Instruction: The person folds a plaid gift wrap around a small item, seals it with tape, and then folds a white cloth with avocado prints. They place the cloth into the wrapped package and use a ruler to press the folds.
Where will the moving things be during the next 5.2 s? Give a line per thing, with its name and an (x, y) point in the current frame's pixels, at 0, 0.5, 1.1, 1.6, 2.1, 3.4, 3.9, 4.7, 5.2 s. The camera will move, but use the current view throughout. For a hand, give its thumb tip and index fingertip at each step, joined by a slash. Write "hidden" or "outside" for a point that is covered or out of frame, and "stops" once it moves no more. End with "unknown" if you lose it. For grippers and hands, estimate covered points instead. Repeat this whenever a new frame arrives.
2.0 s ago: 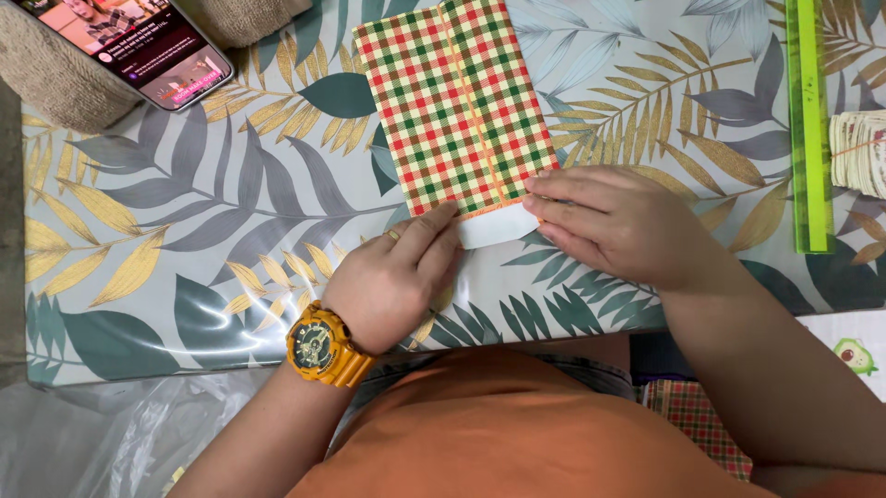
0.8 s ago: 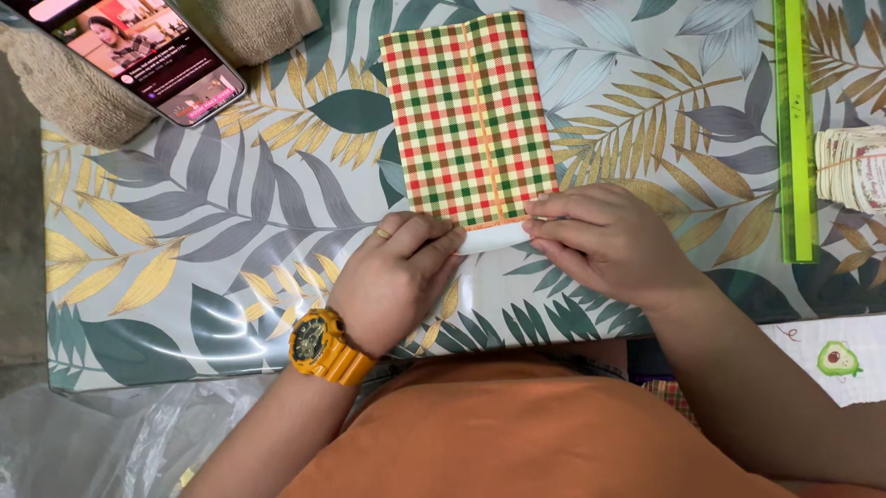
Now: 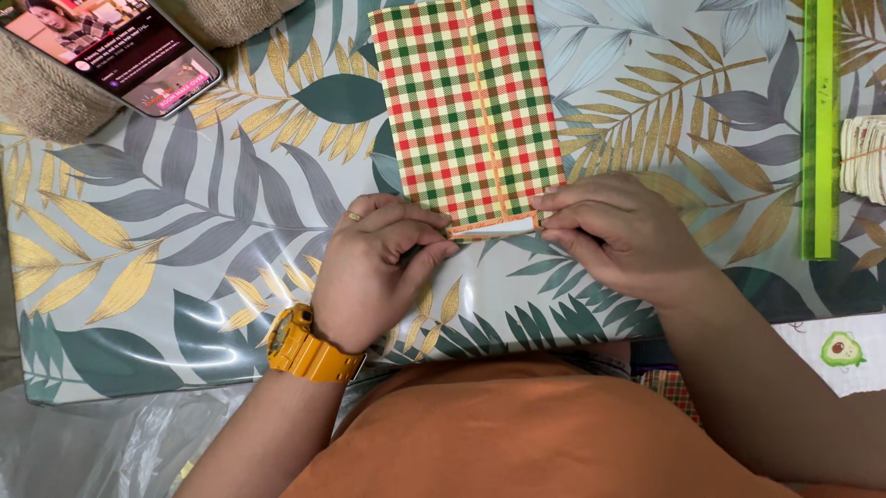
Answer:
plaid wrapping paper pouch: (467, 115) (466, 118) (468, 122) (466, 121) (465, 113) (472, 117) (471, 117) (497, 141) (559, 120)
left hand: (451, 248)/(440, 243) (456, 246)/(437, 237) (456, 242)/(435, 244) (456, 241)/(431, 246) (461, 264)/(476, 240) (452, 245)/(447, 232) (449, 246)/(450, 233) (472, 315)/(469, 229) (469, 230)/(466, 164)
right hand: (547, 241)/(553, 231) (542, 234)/(549, 226) (536, 226)/(556, 224) (537, 229)/(557, 225) (540, 230)/(499, 229) (536, 228)/(540, 209) (555, 223)/(542, 203) (544, 208)/(523, 158) (543, 212)/(546, 150)

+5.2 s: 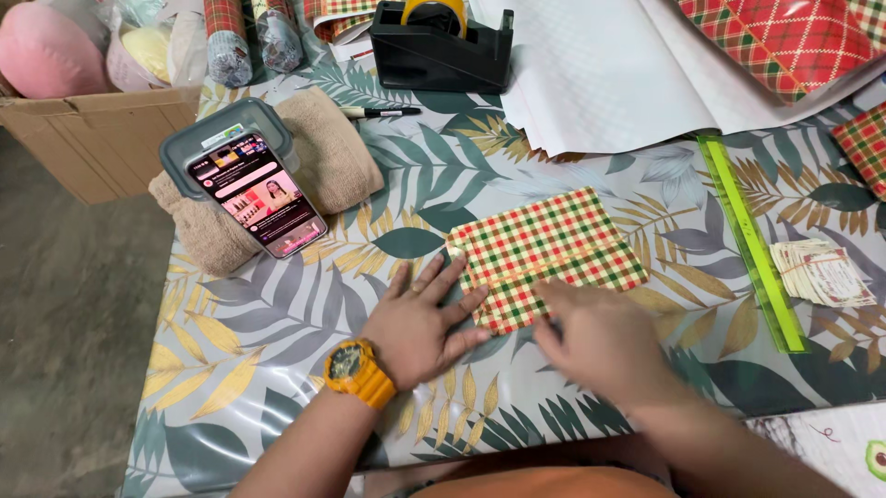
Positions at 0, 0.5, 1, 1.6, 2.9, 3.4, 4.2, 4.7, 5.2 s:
plaid wrapping paper pouch: (545, 260) (545, 240) (542, 232) (539, 232) (540, 231) (542, 234) stops
left hand: (487, 335)/(483, 289) (475, 292)/(479, 254) (476, 282)/(480, 246) (475, 281)/(479, 245) (507, 340)/(495, 275) (509, 345)/(498, 278) stops
right hand: (541, 323)/(539, 280) (515, 76)/(522, 23) (497, 78)/(501, 47) (510, 16)/(510, 20) (499, 246)/(497, 207) (492, 248)/(501, 215) (491, 255)/(501, 218) (481, 252)/(501, 213) (480, 257)/(506, 236)

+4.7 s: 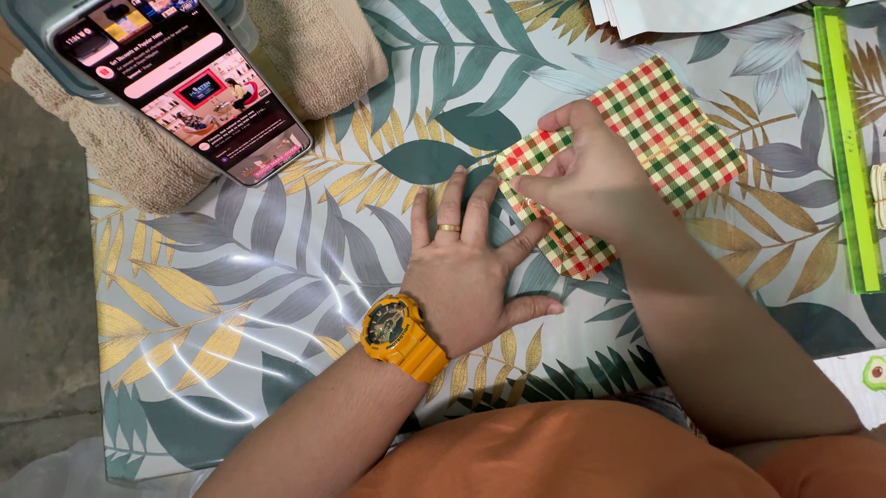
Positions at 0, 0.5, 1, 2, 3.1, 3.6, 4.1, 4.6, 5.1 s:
plaid wrapping paper pouch: (615, 166) (614, 167) (614, 167) (609, 174) (602, 154) (599, 160) (594, 165) (607, 150) (606, 152)
left hand: (561, 316)/(543, 224) (556, 317)/(541, 226) (550, 322)/(543, 225) (543, 287)/(531, 217) (539, 262)/(524, 202) (533, 266)/(520, 206) (514, 235)/(519, 204) (522, 238)/(508, 173) (523, 244)/(512, 174)
right hand: (519, 186)/(544, 129) (516, 191)/(549, 161) (518, 183)/(548, 155) outside outside outside outside (562, 198)/(557, 139) (547, 219)/(548, 144)

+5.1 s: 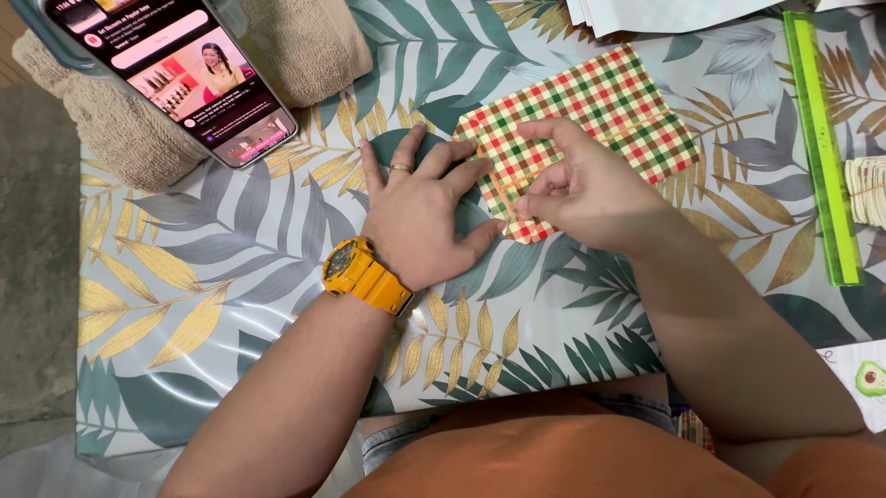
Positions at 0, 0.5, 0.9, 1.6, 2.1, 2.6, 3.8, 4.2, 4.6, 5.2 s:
left hand: (497, 231)/(486, 163) (492, 216)/(486, 167) (496, 205)/(484, 168) (492, 204)/(482, 170) (491, 203)/(481, 169) (490, 205)/(480, 169) (492, 227)/(484, 170) (492, 230)/(484, 169) (488, 206)/(484, 169) (497, 205)/(481, 173)
right hand: (522, 207)/(524, 137) (521, 211)/(523, 142) (517, 212)/(524, 143) (512, 211)/(518, 157) (512, 212)/(517, 155) (509, 216)/(521, 156) (523, 227)/(520, 218) (510, 214)/(516, 210) (524, 230)/(511, 216) (518, 242)/(524, 212)

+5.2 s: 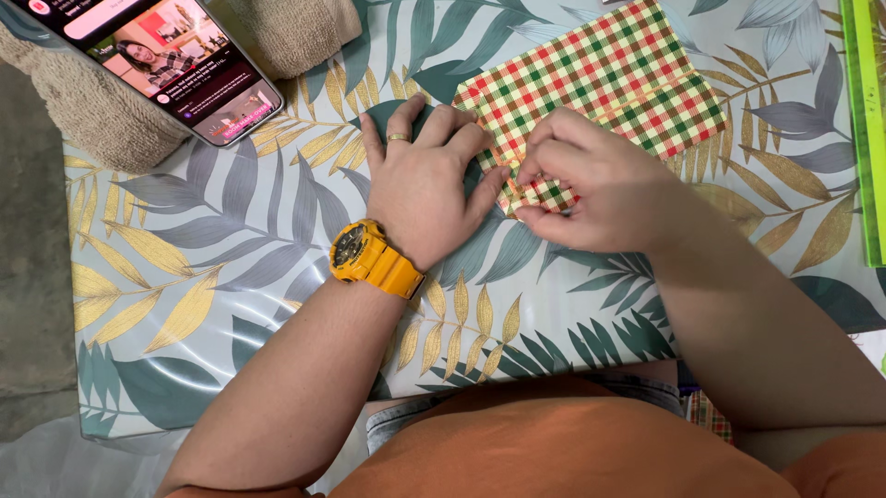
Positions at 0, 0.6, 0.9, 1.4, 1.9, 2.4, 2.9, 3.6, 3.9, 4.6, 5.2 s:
plaid wrapping paper pouch: (588, 108) (588, 108) (587, 109) (588, 109) (585, 108) (584, 110) (587, 105) (596, 146) (570, 161) (575, 118) (592, 97)
left hand: (501, 176)/(484, 141) (501, 176)/(484, 139) (501, 179)/(484, 142) (504, 186)/(483, 144) (512, 215)/(480, 135) (498, 197)/(483, 137) (519, 206)/(482, 131) (533, 196)/(469, 121) (503, 168)/(485, 134) (480, 84)/(465, 80) (481, 75)/(477, 54)
right hand: (523, 214)/(529, 182) (519, 192)/(531, 183) (528, 182)/(533, 177) (552, 180)/(533, 174) (539, 181)/(509, 171) (523, 204)/(512, 173) (534, 219)/(515, 166) (527, 177)/(510, 123) (609, 174)/(627, 110) (656, 173)/(697, 116) (700, 121)/(709, 119)

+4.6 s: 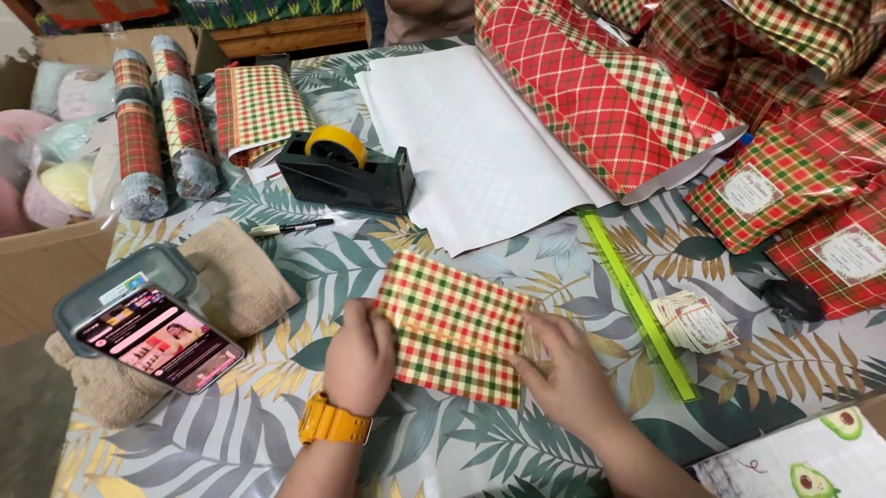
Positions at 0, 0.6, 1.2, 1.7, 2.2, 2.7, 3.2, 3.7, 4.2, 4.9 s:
plaid wrapping paper pouch: (451, 329) (462, 313) (472, 310) (473, 310) (484, 326) (481, 331) (473, 329) (424, 307) (424, 306) (453, 338)
neon green ruler: (635, 302) (635, 302) (635, 302) (635, 302) (635, 302) (635, 302) (624, 286) (605, 296) (566, 341) (554, 346)
left hand: (383, 317)/(375, 313) (380, 313)/(381, 296) (400, 317)/(394, 297) (402, 317)/(387, 287) (400, 321)/(393, 292) (395, 315)/(401, 298) (385, 312)/(390, 289) (334, 297)/(354, 286) (335, 304)/(350, 287) (364, 315)/(363, 277)
right hand: (516, 360)/(530, 317) (543, 316)/(549, 313) (546, 320)/(552, 318) (546, 321)/(548, 314) (542, 337)/(524, 321) (549, 370)/(531, 351) (620, 311)/(637, 296) (654, 323)/(646, 315) (617, 383)/(612, 336) (553, 363)/(552, 321)

